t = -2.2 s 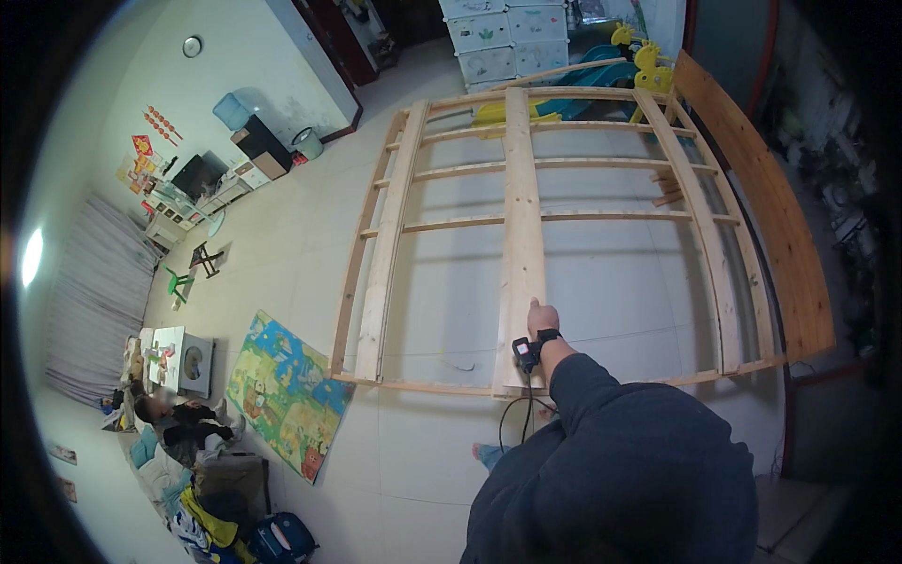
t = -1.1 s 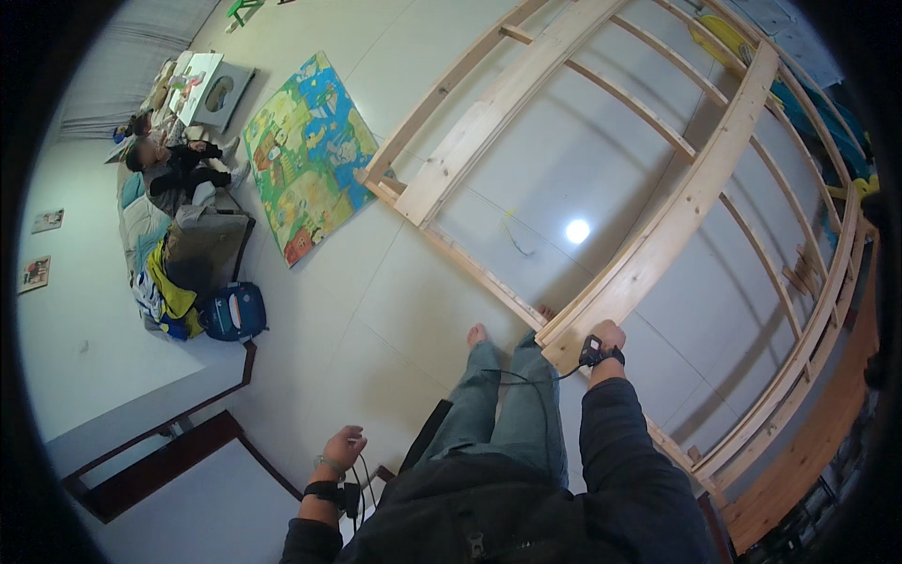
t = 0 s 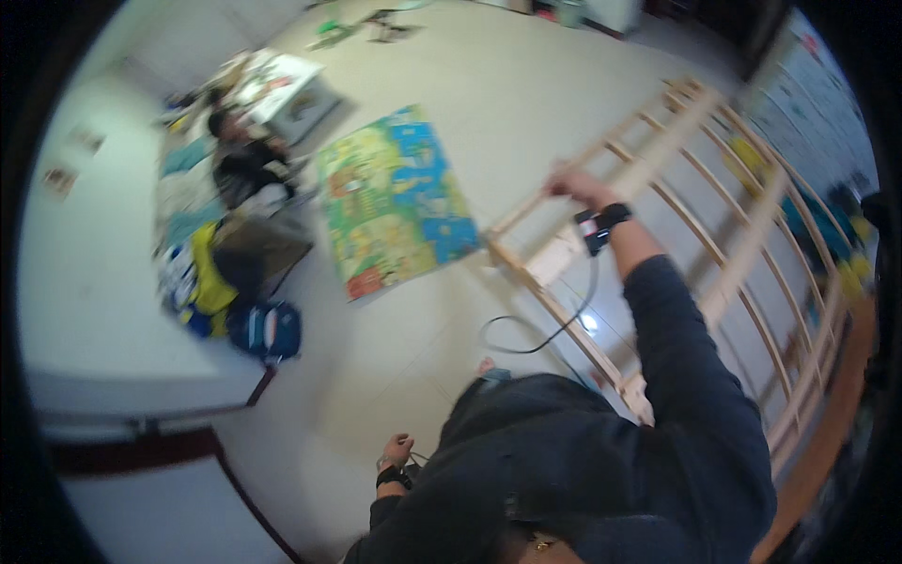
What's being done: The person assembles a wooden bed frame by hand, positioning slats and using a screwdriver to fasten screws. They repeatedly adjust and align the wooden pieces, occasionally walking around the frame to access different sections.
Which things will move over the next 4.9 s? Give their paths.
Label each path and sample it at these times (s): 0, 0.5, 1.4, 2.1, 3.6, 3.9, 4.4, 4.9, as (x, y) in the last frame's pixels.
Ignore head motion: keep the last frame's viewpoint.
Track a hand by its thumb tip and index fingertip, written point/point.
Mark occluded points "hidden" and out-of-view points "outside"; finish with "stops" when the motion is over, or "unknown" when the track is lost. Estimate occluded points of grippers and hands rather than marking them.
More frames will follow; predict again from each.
stack of wooden slats: (641, 169) (641, 169) (641, 169) (641, 169) (591, 229) (593, 233) (614, 193) (649, 129)
left hand: (410, 441)/(404, 437) (382, 418)/(378, 415) (345, 300)/(343, 302) (363, 252)/(361, 251) (552, 271)/(540, 250) (568, 256)/(554, 247) (559, 258)/(547, 255) (562, 206)/(548, 214)
right hand: (552, 184)/(546, 169) (570, 243)/(567, 247) (595, 279)/(595, 283) (571, 305)/(571, 316) (594, 264)/(575, 264) (601, 250)/(584, 253) (586, 241)/(575, 253) (578, 198)/(576, 216)

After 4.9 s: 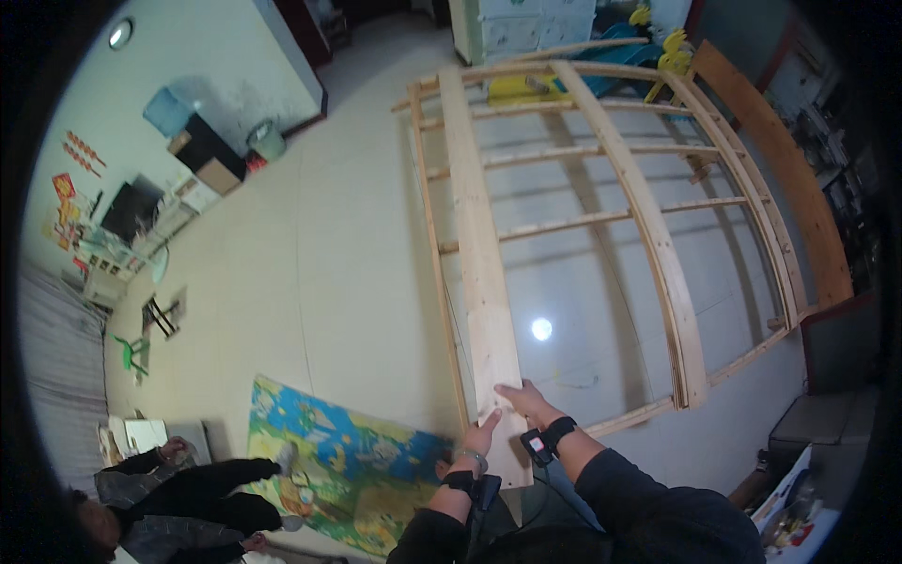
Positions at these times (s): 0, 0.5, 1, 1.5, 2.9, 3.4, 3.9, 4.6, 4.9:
stack of wooden slats: (475, 226) (450, 220) (394, 233) (392, 259) (363, 223) (343, 265) (321, 301) (331, 282) (331, 282)
left hand: (498, 410)/(487, 414) (464, 425)/(470, 417) (346, 412)/(359, 407) (319, 401)/(333, 401) (282, 424)/(293, 413) (288, 462)/(289, 450) (273, 456)/(283, 457) (305, 491)/(307, 480) (302, 504)/(309, 499)
right hand: (498, 383)/(507, 384) (467, 369)/(463, 372) (363, 359)/(372, 355) (337, 352)/(352, 349) (292, 374)/(312, 392) (400, 382)/(403, 378) (573, 509)/(576, 509) (573, 528)/(574, 524) (595, 541)/(592, 538)

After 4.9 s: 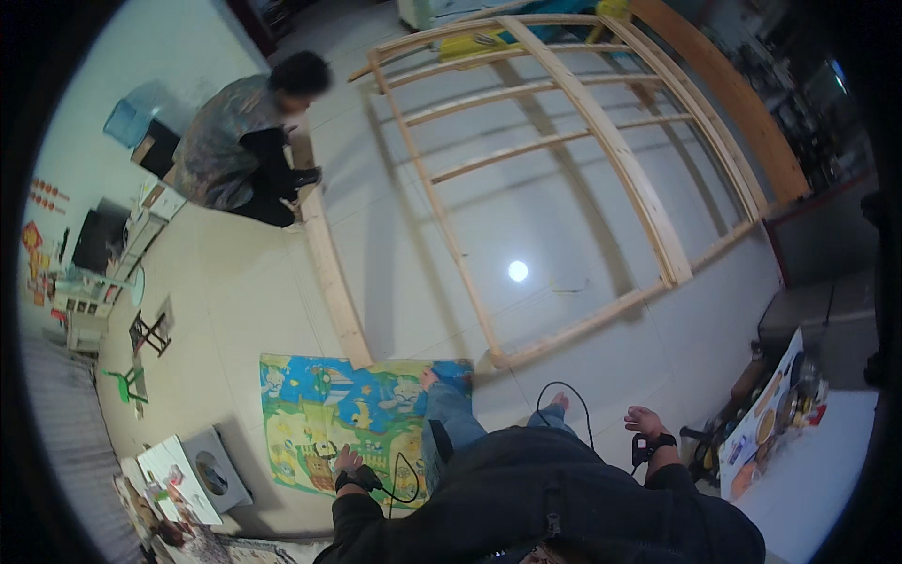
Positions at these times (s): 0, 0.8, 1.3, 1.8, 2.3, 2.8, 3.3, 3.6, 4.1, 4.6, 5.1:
stack of wooden slats: (603, 130) (603, 130) (603, 130) (602, 128) (604, 126) (594, 129) (580, 138) (579, 140) (576, 126) (571, 133) (515, 151)
left hand: (343, 458)/(349, 451) (568, 263)/(563, 265) (640, 262)/(622, 257) (644, 251)/(612, 261) (654, 249)/(642, 254) (632, 258)/(614, 263) (614, 308)/(592, 309) (615, 311)/(595, 312) (628, 314)/(597, 313) (615, 333)/(583, 327) (595, 375)/(559, 381)
right hand: (633, 410)/(629, 410) (720, 401)/(713, 401) (728, 376)/(725, 378) (651, 233)/(655, 230) (642, 230)/(634, 238) (614, 188)/(606, 200) (597, 232)/(590, 243) (592, 201)/(584, 212) (579, 142)/(572, 158) (578, 144)/(562, 157) (521, 155)/(503, 176)

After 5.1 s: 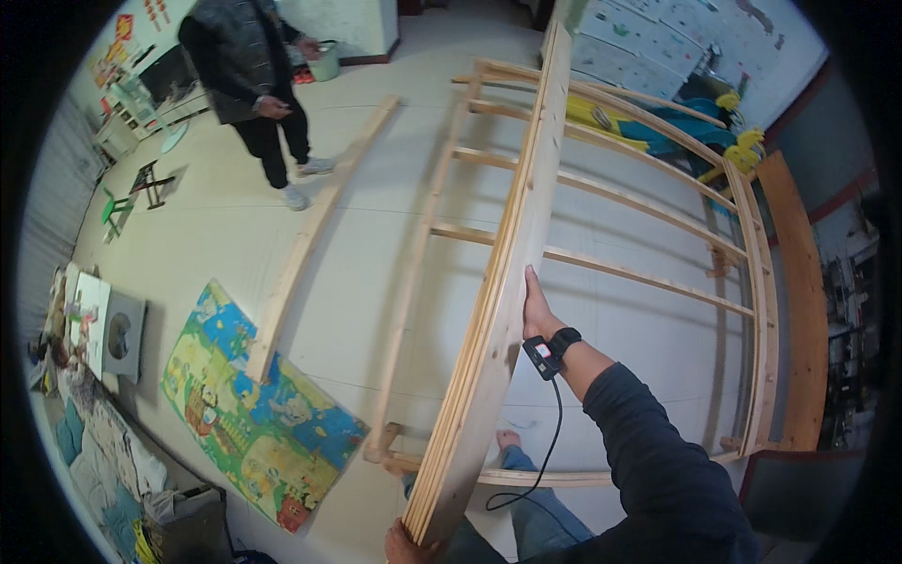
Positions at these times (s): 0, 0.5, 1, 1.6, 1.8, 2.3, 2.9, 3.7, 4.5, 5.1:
stack of wooden slats: (514, 261) (335, 263) (291, 243) (260, 274) (257, 298) (269, 311) (270, 345) (326, 246) stops
left hand: (442, 541)/(403, 521) (335, 544)/(298, 521) (288, 495)/(267, 474) (282, 433)/(263, 417) (271, 461)/(263, 442) (277, 439)/(286, 433) (265, 395)/(277, 393) (333, 462)/(336, 467) outside (480, 450)/(465, 427)
right hand: (528, 267)/(496, 277) (340, 262)/(335, 273) (285, 218)/(283, 232) (288, 452)/(299, 447) (272, 429)/(286, 424) (256, 393)/(277, 394) (389, 367)/(386, 353) (399, 371)/(393, 368) (579, 484)/(579, 480) outside

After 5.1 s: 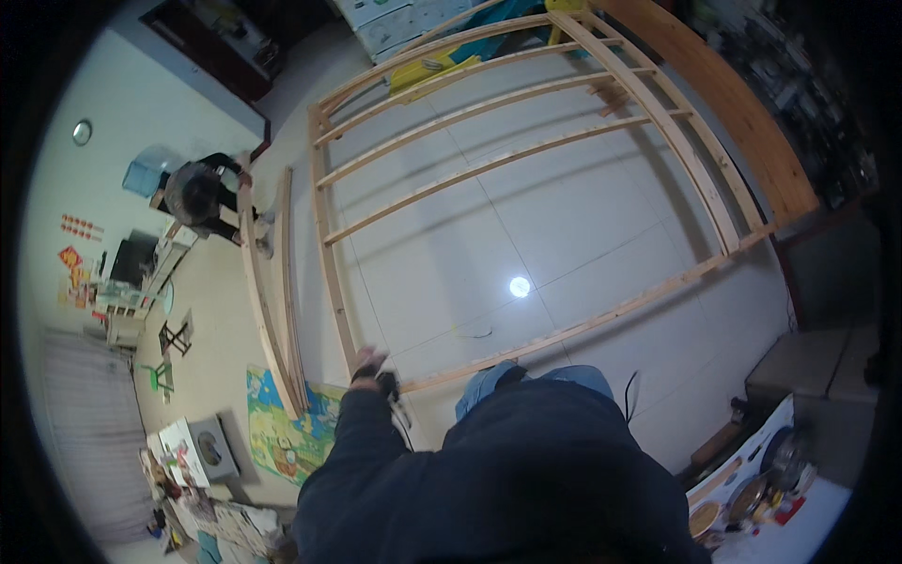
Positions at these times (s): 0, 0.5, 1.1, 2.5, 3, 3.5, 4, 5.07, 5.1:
stack of wooden slats: (665, 120) (665, 120) (665, 120) (675, 141) (655, 112) (661, 125) (661, 127) (659, 229) (655, 234)
left hand: (389, 355)/(378, 346) (619, 308)/(611, 292) (578, 328)/(565, 322) (709, 228)/(701, 235) (716, 219)/(703, 230) (727, 273)/(708, 284) (731, 304)/(713, 311) (697, 453)/(680, 463) (696, 458)/(678, 467)
right hand: (706, 440)/(700, 443) (720, 444)/(716, 449) (762, 359)/(756, 356) (709, 212)/(704, 224) (669, 132)/(662, 141) (666, 152)/(661, 160) (661, 128)/(648, 142) (671, 201)/(652, 222) (669, 202)/(651, 224)

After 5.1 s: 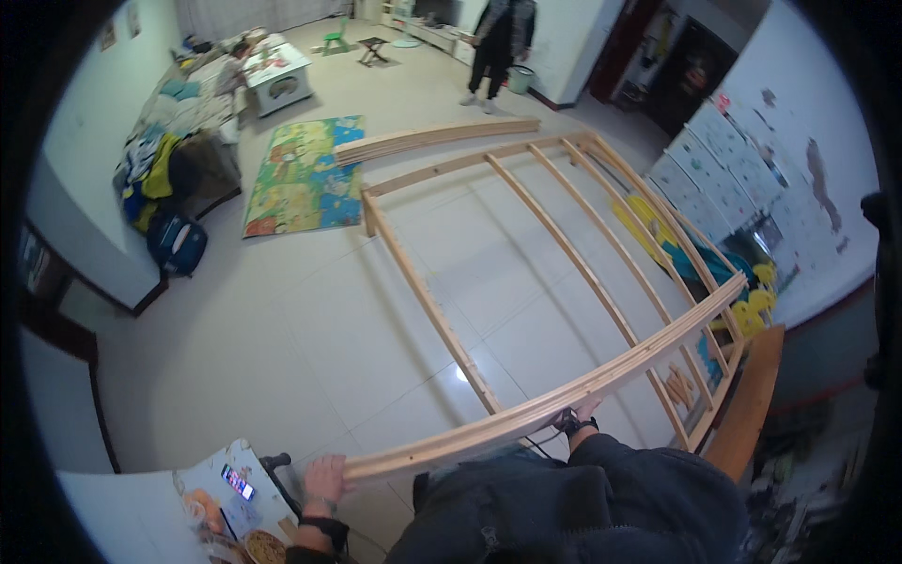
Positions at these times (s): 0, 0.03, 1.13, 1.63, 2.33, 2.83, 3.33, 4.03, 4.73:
stack of wooden slats: (571, 395) (566, 391) (395, 147) (355, 110) (384, 87) (420, 101) (418, 110) (393, 140) (395, 141)
left hand: (353, 488)/(342, 462) (348, 484)/(337, 458) (218, 251)/(218, 249) (215, 168)/(214, 170) (266, 123)/(264, 128) (305, 137)/(303, 139) (339, 146)/(337, 150) (344, 171)/(341, 167) (340, 174)/(336, 172)
right hand: (599, 414)/(572, 407) (597, 411)/(570, 406) (407, 190)/(395, 207) (374, 153)/(363, 172) (382, 121)/(375, 135) (419, 128)/(412, 143) (414, 141)/(411, 149) (367, 143)/(368, 146) (370, 143)/(371, 145)

